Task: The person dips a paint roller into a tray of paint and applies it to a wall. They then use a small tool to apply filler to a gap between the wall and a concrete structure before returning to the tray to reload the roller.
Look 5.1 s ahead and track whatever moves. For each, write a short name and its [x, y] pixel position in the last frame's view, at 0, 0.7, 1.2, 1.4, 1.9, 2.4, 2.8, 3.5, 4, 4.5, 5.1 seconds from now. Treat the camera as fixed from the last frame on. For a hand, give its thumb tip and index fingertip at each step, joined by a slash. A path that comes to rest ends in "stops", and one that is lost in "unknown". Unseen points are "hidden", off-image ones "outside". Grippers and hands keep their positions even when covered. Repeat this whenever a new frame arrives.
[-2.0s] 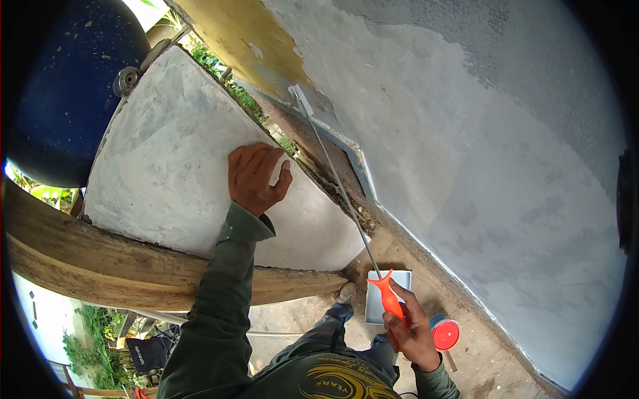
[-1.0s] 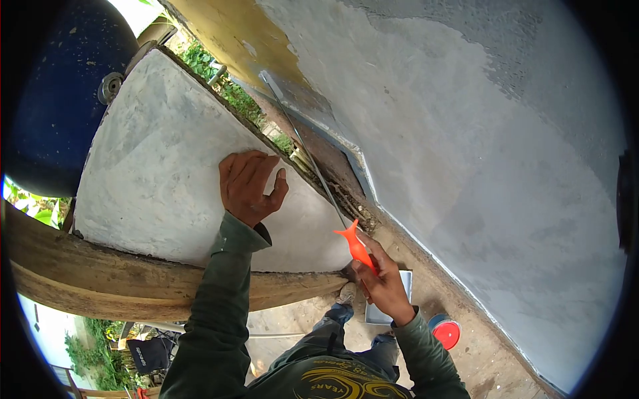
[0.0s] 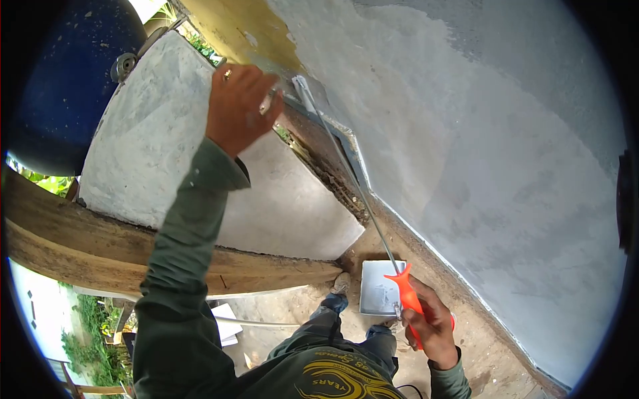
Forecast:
long paint roller with orange handle: [367, 207] [330, 169] [405, 235] [395, 232] [329, 164] [292, 116] [311, 135] [282, 103] [291, 108] [283, 103] [323, 137]
left hand: [275, 92]/[275, 79] [258, 88]/[262, 74] [257, 90]/[259, 78] [259, 89]/[261, 77] [259, 86]/[261, 74] [257, 87]/[271, 64] [249, 80]/[279, 47] stops
right hand: [405, 313]/[409, 279] [360, 246]/[361, 216] [442, 350]/[449, 316] [431, 341]/[437, 306] [360, 243]/[362, 212] [317, 175]/[318, 155] [337, 197]/[338, 175] [299, 147]/[301, 133] [312, 154]/[313, 139] [301, 145]/[303, 133] [347, 191]/[345, 173]

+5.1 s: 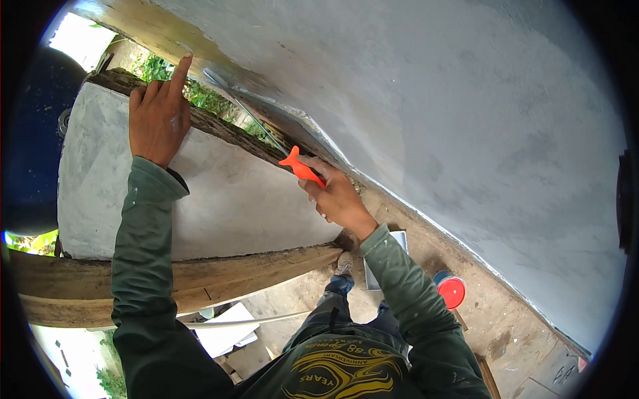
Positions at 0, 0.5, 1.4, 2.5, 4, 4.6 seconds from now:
long paint roller with orange handle: [266, 130] [319, 182] [382, 239] [261, 142] [355, 221] [397, 261]
left hand: [174, 97]/[190, 54] [176, 98]/[188, 55] [144, 92]/[144, 51] [117, 90]/[115, 64] [120, 90]/[111, 68] [122, 92]/[108, 73]
right hand: [303, 183]/[299, 162] [376, 262]/[370, 228] [433, 353]/[438, 320] [303, 196]/[298, 173] [412, 306]/[409, 274] [440, 386]/[450, 352]

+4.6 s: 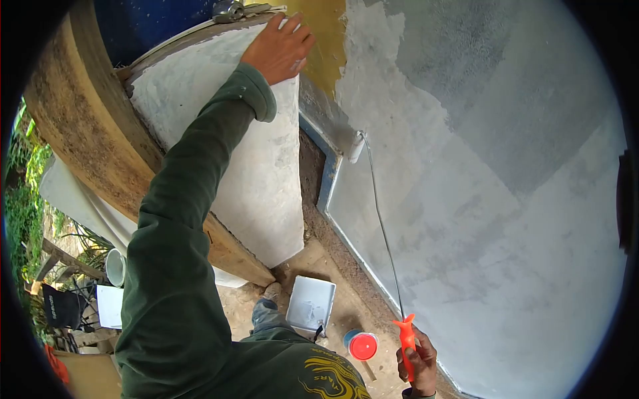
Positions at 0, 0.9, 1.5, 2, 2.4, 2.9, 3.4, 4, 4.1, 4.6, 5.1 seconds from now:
long paint roller with orange handle: [388, 253] [370, 226] [333, 186] [354, 269] [320, 347] [309, 346] [305, 341] [302, 341] [303, 334] [301, 343] [299, 347]
left hand: [300, 52]/[309, 34] [299, 55]/[305, 37] [304, 57]/[303, 39] [304, 53]/[307, 36] [327, 143]/[333, 128] [263, 343]/[262, 335] [263, 348]/[262, 339] [258, 352]/[257, 344] [254, 352]/[253, 345] [261, 351]/[260, 344] [256, 351]/[255, 343]
right hand: [408, 350]/[411, 328] [392, 314]/[394, 292] [352, 259]/[354, 237] [362, 382]/[367, 360] outside [304, 368]/[302, 372] [300, 361]/[298, 365] [294, 364]/[294, 366] [294, 357]/[296, 358] [293, 366]/[293, 369] [293, 368]/[290, 373]

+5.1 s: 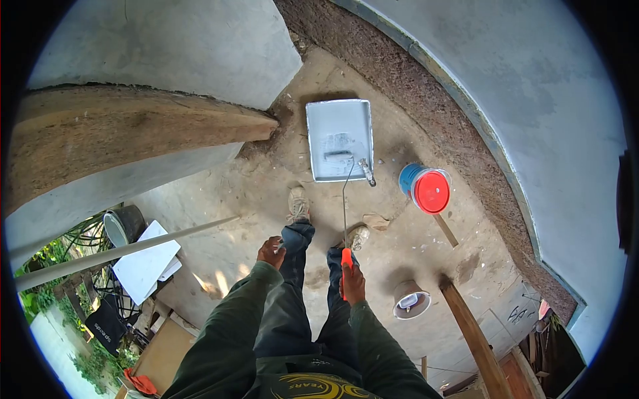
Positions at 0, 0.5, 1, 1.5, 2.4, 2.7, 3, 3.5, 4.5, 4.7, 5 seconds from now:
long paint roller with orange handle: [344, 221] [344, 216] [351, 209] [360, 229] hidden hidden hidden hidden hidden hidden hidden
left hand: [284, 248]/[279, 236] [283, 246]/[278, 233] [274, 239]/[269, 224] [234, 162]/[233, 137] unknown
right hand: [345, 262]/[342, 269] [345, 258]/[342, 265] [354, 248]/[350, 260] [353, 269]/[359, 280] outside unknown

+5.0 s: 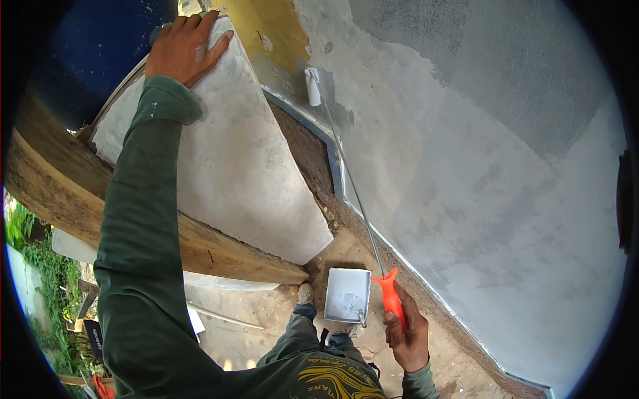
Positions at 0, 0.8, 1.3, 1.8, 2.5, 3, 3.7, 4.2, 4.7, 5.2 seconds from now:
long paint roller with orange handle: [359, 202] [329, 164] [368, 208] [316, 147] [283, 97] [276, 86] [270, 83] [264, 73] [260, 68] [277, 83]
right hand: [387, 316]/[396, 289] [363, 258]/[369, 234] [400, 320]/[406, 297] [343, 230]/[349, 206] [302, 151]/[306, 132] [292, 136]/[296, 120] [283, 125]/[288, 111] [276, 111]/[281, 100] [271, 102]/[275, 93] [295, 126]/[298, 113]

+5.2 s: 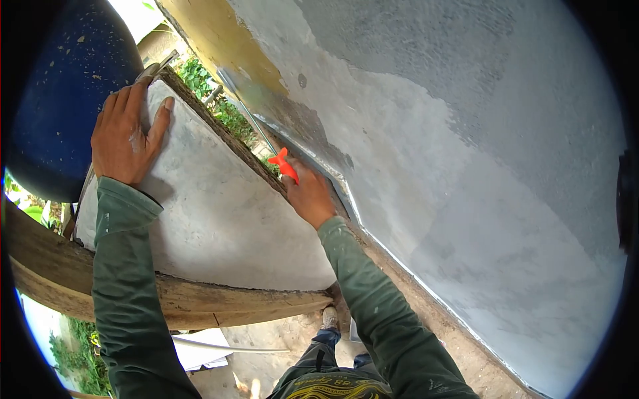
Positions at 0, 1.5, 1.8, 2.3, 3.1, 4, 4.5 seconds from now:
long paint roller with orange handle: [257, 127] [251, 122] [255, 124] [285, 167] [255, 132] stops
left hand: [164, 100]/[149, 75] [166, 101]/[148, 77] [166, 100]/[149, 75] [163, 103]/[143, 81] [176, 85]/[148, 85] stops
right hand: [285, 176]/[288, 158] [271, 165]/[276, 150] [279, 168]/[283, 153] [324, 230]/[325, 208] [280, 172]/[283, 157] [286, 179]/[288, 166] [286, 171]/[288, 156]

